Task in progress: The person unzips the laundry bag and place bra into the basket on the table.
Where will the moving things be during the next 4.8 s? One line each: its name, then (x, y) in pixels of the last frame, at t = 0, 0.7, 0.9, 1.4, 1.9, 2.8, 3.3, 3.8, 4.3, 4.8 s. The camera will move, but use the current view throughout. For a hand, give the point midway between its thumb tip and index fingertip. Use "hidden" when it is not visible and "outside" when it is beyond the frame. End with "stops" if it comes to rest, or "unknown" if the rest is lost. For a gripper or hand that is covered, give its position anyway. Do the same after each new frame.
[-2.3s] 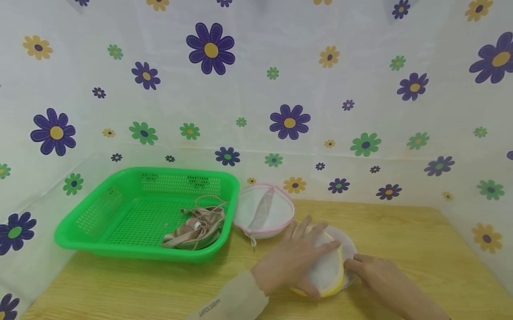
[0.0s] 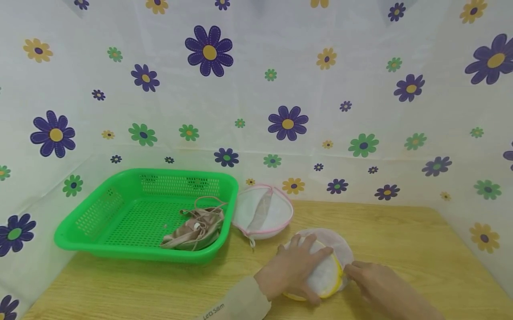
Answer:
left hand: (314, 268) (314, 268) (317, 268) (306, 274) (305, 269) stops

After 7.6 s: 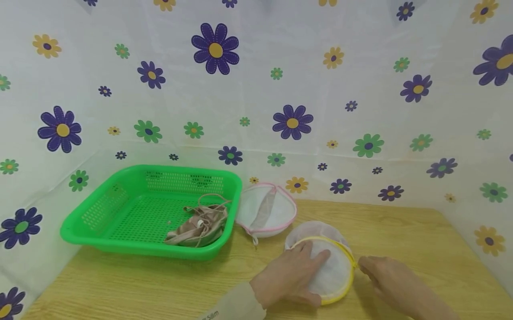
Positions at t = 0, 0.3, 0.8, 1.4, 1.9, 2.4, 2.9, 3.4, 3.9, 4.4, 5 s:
right hand: (352, 269) (354, 272) (356, 276) (354, 277) (357, 280) (353, 280) (353, 271) (353, 263) stops

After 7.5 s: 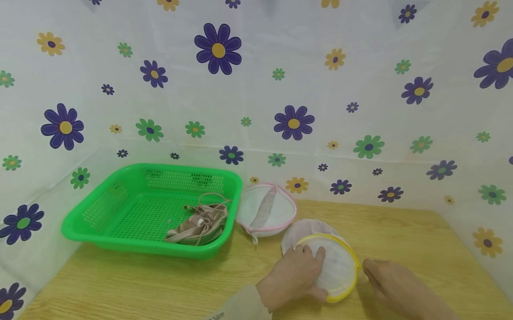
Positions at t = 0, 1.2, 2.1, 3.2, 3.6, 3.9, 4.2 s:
left hand: (313, 264) (312, 263) (312, 264) (303, 271) stops

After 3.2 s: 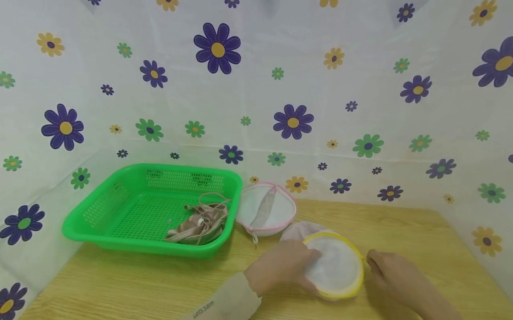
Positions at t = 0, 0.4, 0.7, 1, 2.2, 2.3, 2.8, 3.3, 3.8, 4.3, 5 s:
right hand: (359, 261) (359, 261) (360, 261) (359, 262) (362, 269) (362, 269) (364, 271) (364, 273) (363, 275) stops

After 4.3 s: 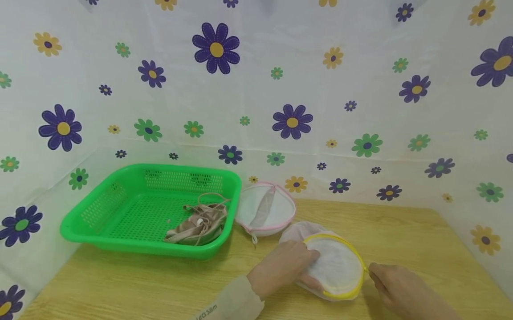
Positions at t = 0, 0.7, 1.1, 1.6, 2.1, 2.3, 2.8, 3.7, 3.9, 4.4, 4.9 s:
white mesh laundry bag with yellow zipper: (325, 261) (326, 261) (324, 255) stops
left hand: (304, 270) (304, 269) (306, 263) (305, 258) stops
right hand: (361, 273) (359, 276) (359, 264) (358, 258) (361, 262) (360, 262) (358, 267) (360, 272) stops

